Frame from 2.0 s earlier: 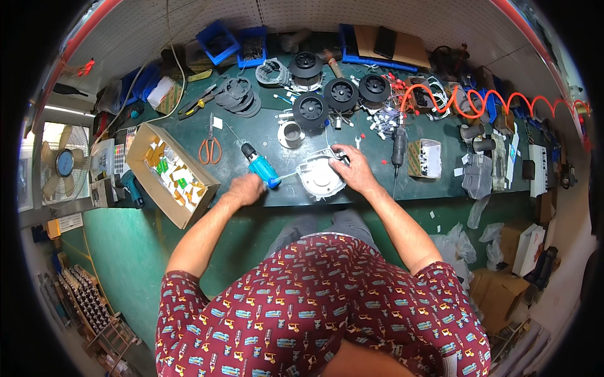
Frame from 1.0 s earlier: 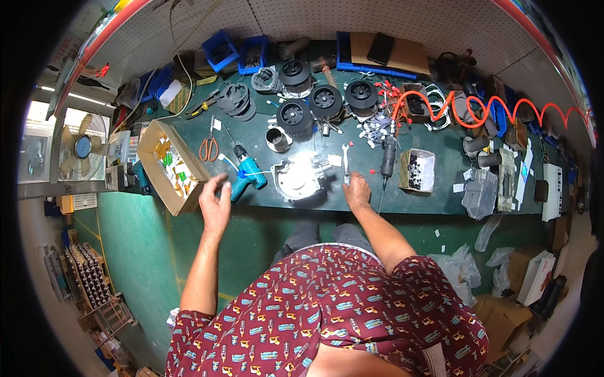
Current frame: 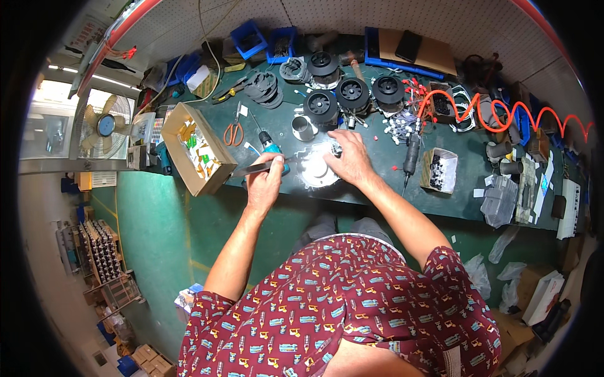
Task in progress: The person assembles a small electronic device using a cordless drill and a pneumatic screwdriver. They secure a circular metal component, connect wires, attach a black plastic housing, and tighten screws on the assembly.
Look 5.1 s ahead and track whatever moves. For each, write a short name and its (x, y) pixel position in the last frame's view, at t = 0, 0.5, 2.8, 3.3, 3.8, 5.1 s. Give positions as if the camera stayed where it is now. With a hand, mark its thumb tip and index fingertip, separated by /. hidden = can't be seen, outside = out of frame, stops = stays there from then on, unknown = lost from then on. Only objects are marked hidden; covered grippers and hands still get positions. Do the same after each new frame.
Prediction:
flat metal wrench: (268, 166) (280, 145) (250, 141) stops
left hand: (280, 158)/(283, 159) (293, 149)/(291, 152) (283, 166)/(285, 166) (310, 158)/(314, 154) (293, 159)/(296, 158) (286, 165)/(288, 162)
right hand: (328, 149)/(331, 133) (325, 154)/(322, 144) (269, 184)/(269, 190) (266, 195)/(275, 200) (330, 152)/(338, 146) (320, 150)/(328, 148)

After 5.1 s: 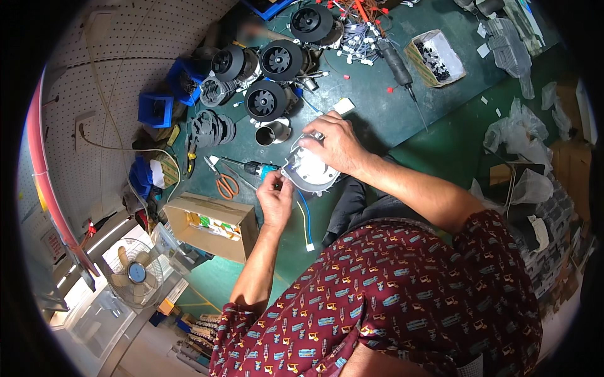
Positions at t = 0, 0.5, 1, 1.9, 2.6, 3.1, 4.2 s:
silver metal housing with wires: (311, 166) (312, 166) (315, 168) (318, 168) (319, 169) (322, 169) (328, 149)
left hand: (289, 180)/(289, 175) (287, 178)/(286, 174) (289, 177)/(294, 183) (288, 175)/(294, 186) (301, 184)/(299, 186) (309, 157)/(302, 148) (316, 154)/(302, 141)
right hand: (304, 144)/(310, 135) (306, 145)/(310, 135) (309, 147)/(315, 136) (312, 147)/(314, 136) (310, 146)/(312, 135) (344, 144)/(358, 117) (340, 125)/(350, 103)

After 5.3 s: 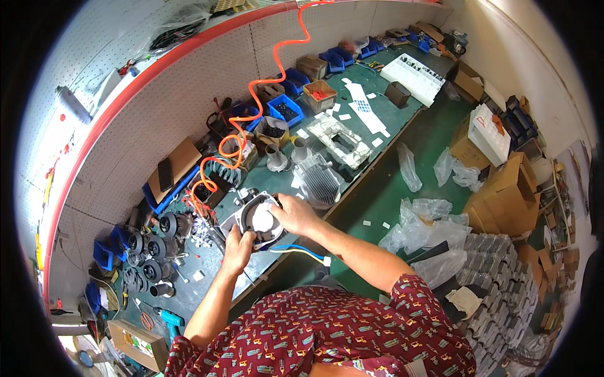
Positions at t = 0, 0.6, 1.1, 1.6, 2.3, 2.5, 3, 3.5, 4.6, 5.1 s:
silver metal housing with wires: (261, 220) (267, 199) (257, 219) (264, 210) (268, 204) stops
thin gray ring gasket: hidden hidden hidden hidden hidden hidden hidden (305, 144) (275, 213) (268, 206)
left hand: (250, 232)/(249, 233) (257, 214)/(256, 212) (240, 239)/(238, 238) (242, 229)/(248, 236) (254, 219)/(256, 230) (255, 223)/(249, 231) (316, 276)/(309, 280) (264, 228)/(262, 227) (248, 219)/(250, 223) (260, 221)/(261, 225)
right hand: (271, 205)/(276, 203) (276, 196)/(275, 190) (341, 162)/(337, 166) (401, 183)/(401, 186) (369, 157)/(366, 160) (314, 137)/(314, 141) (246, 154)/(251, 152) (305, 142)/(306, 144) (286, 201)/(287, 207) (289, 210)/(291, 204)

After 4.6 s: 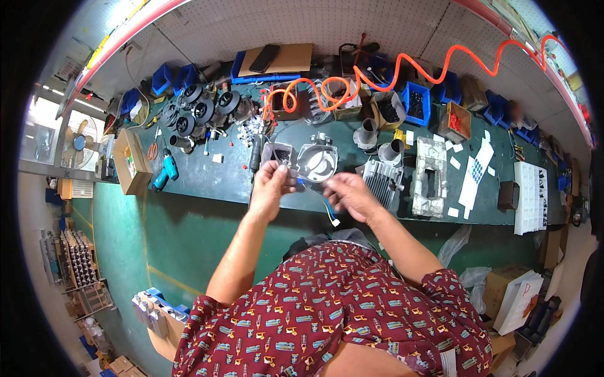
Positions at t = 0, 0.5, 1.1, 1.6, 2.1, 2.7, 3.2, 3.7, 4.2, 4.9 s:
silver metal housing with wires: (318, 162) (318, 162) (318, 162) (318, 162) (318, 162) (318, 162) (318, 162) (312, 174) (318, 173) (326, 164)
black blower fan assembly: (228, 103) (228, 103) (228, 103) (239, 109) (235, 108) (301, 154) (308, 151) (313, 155) (324, 157) (341, 161)
thin gray ring gasket: (310, 182) (316, 166) (321, 166) (332, 173) (327, 170) hidden hidden hidden hidden hidden
left hand: (284, 165)/(283, 169) (297, 170)/(295, 174) (307, 176)/(300, 179) (231, 102)/(240, 114) (227, 114)/(231, 107) (289, 157)/(293, 147) (302, 152)/(295, 146) (282, 152)/(282, 148) (302, 181)/(298, 173) (313, 167)/(310, 157)
right hand: (329, 182)/(325, 186) (328, 187)/(335, 184) (334, 184)/(339, 182) (342, 193)/(348, 190) (337, 189)/(343, 187) (327, 184)/(332, 181) (323, 183)/(329, 183) (328, 184)/(335, 179) (334, 184)/(339, 181) (352, 167)/(353, 158)

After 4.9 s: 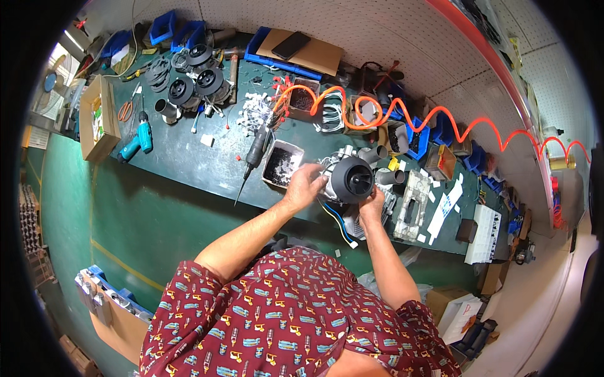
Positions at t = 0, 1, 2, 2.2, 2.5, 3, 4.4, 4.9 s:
left hand: (323, 179)/(320, 167) (329, 165)/(330, 166) (305, 197)/(303, 186) (304, 195)/(303, 188) (306, 197)/(306, 188) (277, 169)/(280, 162) (300, 110)/(303, 108) (297, 110)/(302, 107)
right hand: (357, 187)/(360, 179) (352, 172)/(350, 170) (341, 207)/(347, 202) (340, 207)/(345, 203) (342, 208)/(348, 203) (392, 170)/(393, 167) (380, 231)/(380, 230) (379, 232)/(379, 230)

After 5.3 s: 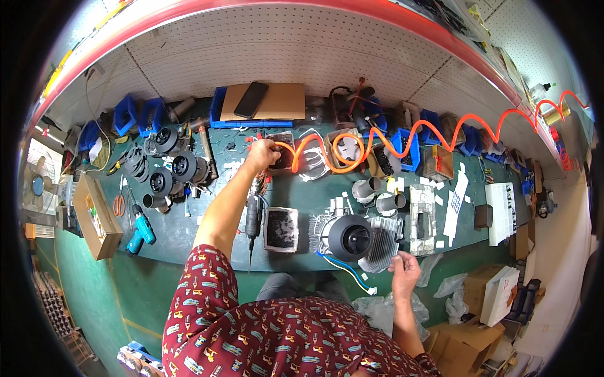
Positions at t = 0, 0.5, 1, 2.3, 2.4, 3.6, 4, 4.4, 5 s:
black blower fan assembly: (350, 238) (350, 238) (350, 238) (322, 222) (319, 225) (310, 225) (347, 234) stops
bunch of black screws: (277, 151) (316, 161) (357, 196) (366, 226) (365, 222) (350, 210) (390, 214) (405, 217) hidden
left hand: (278, 156)/(276, 153) (315, 165)/(316, 156) (354, 198)/(362, 192) (314, 248)/(306, 243) (314, 251)/(302, 243) (304, 252)/(300, 246) (345, 227)/(349, 220) (396, 227)/(405, 217) (315, 209)/(314, 204)
right hand: (398, 256)/(398, 253) (367, 157)/(350, 158) (359, 184)/(348, 184) (365, 216)/(362, 215) (364, 212)/(359, 209) (345, 207)/(341, 210) (404, 185)/(375, 195) (411, 192)/(394, 202) (388, 258)/(386, 255)

